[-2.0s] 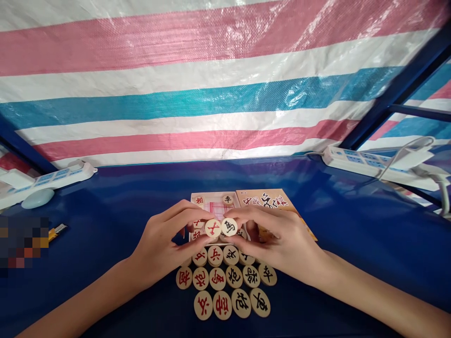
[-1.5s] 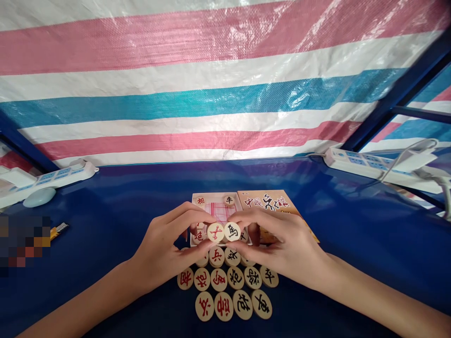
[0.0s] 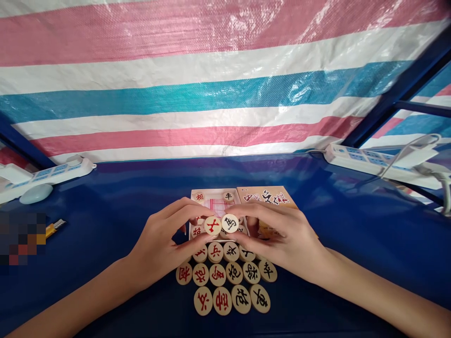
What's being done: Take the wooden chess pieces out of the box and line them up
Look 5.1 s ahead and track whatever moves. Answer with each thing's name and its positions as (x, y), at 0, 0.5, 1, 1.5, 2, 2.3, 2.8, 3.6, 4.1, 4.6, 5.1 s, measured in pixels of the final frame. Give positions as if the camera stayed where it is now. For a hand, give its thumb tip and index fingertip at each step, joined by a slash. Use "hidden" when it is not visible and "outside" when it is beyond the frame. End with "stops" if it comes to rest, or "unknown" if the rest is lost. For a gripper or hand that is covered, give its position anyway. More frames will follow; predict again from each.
wooden chess piece with red 士: (213, 225) (212, 228) (212, 229) (213, 229) (213, 230) (214, 231) (214, 233) (215, 236) (214, 235) (215, 237) (217, 241)
wooden chess piece with black 馬: (230, 223) (229, 226) (230, 228) (230, 228) (231, 230) (231, 232) stops
left hand: (206, 233)/(214, 218) (206, 235)/(213, 221) (204, 233)/(213, 221) (207, 233)/(214, 221) (208, 236)/(214, 224) (208, 237)/(213, 225) (208, 238)/(216, 225) (208, 239)/(219, 227) (208, 237)/(218, 226) (209, 241)/(219, 230) (212, 246)/(220, 232)
right hand: (238, 238)/(228, 215) (236, 239)/(229, 219) (236, 241)/(230, 221) (235, 243)/(232, 223) (234, 245)/(233, 225) (234, 244)/(234, 227) (234, 245)/(234, 226) (235, 247)/(236, 230) (236, 249)/(237, 232) (235, 248)/(235, 230) (237, 248)/(236, 228)

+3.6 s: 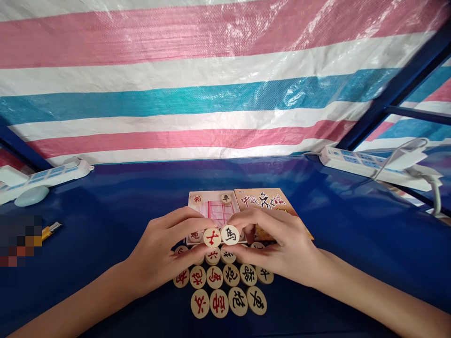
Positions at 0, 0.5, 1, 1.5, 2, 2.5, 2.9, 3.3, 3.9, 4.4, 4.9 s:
right hand: (232, 248)/(233, 231) (232, 251)/(233, 234) (232, 250)/(232, 231) (233, 250)/(233, 230) (229, 257)/(230, 236) (233, 245)/(230, 225) stops

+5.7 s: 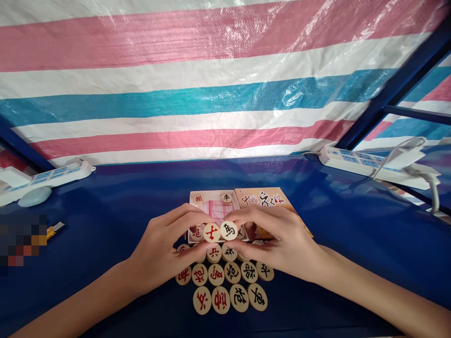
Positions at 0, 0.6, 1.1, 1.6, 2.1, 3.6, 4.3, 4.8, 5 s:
wooden chess piece with red 士: (211, 232) (211, 232) (211, 231) (212, 232) (213, 240) (217, 272) stops
wooden chess piece with black 馬: (228, 230) (226, 226) (227, 229) (228, 231) (232, 240) (234, 272) stops
wooden chess piece with red 相: (198, 198) (198, 198) (198, 198) (198, 198) (198, 198) (198, 198) (198, 198) (207, 214) (207, 214)
wooden chess piece with black 車: (225, 196) (225, 196) (225, 196) (225, 196) (225, 196) (225, 196) (225, 197) (221, 215) (221, 215)
left hand: (206, 238)/(213, 225) (207, 240)/(215, 225) (205, 240)/(214, 225) (205, 238)/(214, 224) (212, 248)/(212, 231) (219, 293)/(201, 272) (197, 214)/(205, 203) (198, 216)/(207, 215) (196, 206)/(199, 203)
right hand: (233, 244)/(228, 224) (233, 240)/(225, 219) (233, 240)/(227, 222) (233, 243)/(229, 224) (231, 256)/(234, 235) (233, 293)/(258, 284) (236, 217)/(222, 202) (237, 225)/(223, 221) (236, 214)/(233, 212)

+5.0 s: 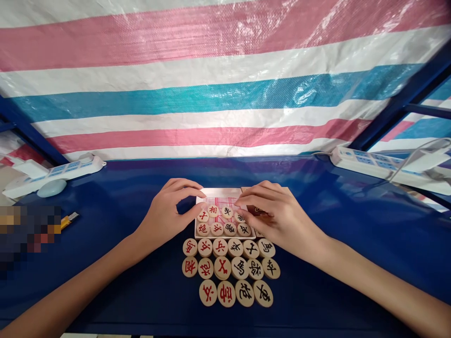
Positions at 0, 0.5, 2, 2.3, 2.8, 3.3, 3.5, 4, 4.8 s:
wooden chess piece with black 車: (228, 212) (226, 210) (231, 204) (231, 208) (232, 209) (233, 209) (232, 212) (231, 217) (232, 221)
left hand: (203, 202)/(206, 199) (212, 213)/(211, 208) (211, 210)/(222, 192) (217, 217)/(217, 206) (219, 220)/(222, 205) (214, 219)/(216, 205) (213, 221)/(215, 205) (216, 227)/(216, 212) (212, 227)/(219, 211)
right hand: (243, 211)/(239, 209) (231, 215)/(237, 212) (239, 212)/(228, 198) (240, 218)/(230, 201) (239, 222)/(234, 206) (237, 227)/(236, 208) (236, 227)/(234, 208) (236, 233)/(233, 213) (239, 234)/(233, 214)

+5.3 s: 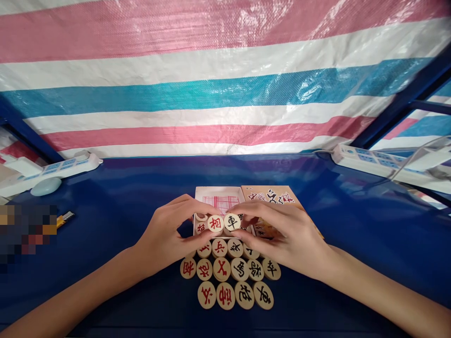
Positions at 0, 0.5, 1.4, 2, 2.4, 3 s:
wooden chess piece with red 相: (216, 223) (217, 225) (218, 231) (218, 231) (217, 235) (218, 228)
wooden chess piece with black 車: (232, 222) (234, 224) (235, 229) (235, 230) (233, 233) (243, 231)
left hand: (210, 229)/(218, 216) (212, 230)/(220, 218) (215, 237)/(223, 222) (212, 237)/(223, 223) (214, 238)/(225, 223) (211, 228)/(222, 213)
right hand: (240, 234)/(233, 215) (242, 237)/(235, 219) (243, 241)/(240, 224) (242, 241)/(240, 225) (241, 240)/(240, 225) (247, 236)/(244, 216)

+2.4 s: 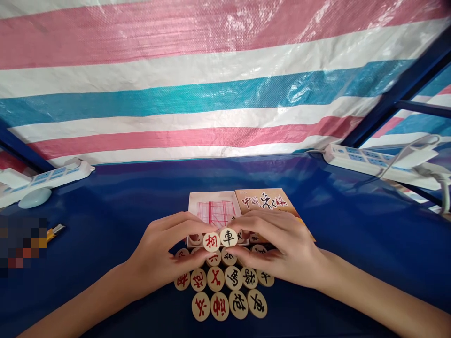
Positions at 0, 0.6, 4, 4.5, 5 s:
wooden chess piece with red 相: (211, 241) (211, 232) (199, 277) stops
wooden chess piece with black 車: (228, 238) (236, 233) (257, 275) stops
left hand: (207, 247)/(217, 232) (204, 237)/(214, 222) unknown
right hand: (233, 248)/(232, 234) (240, 243)/(235, 225) unknown

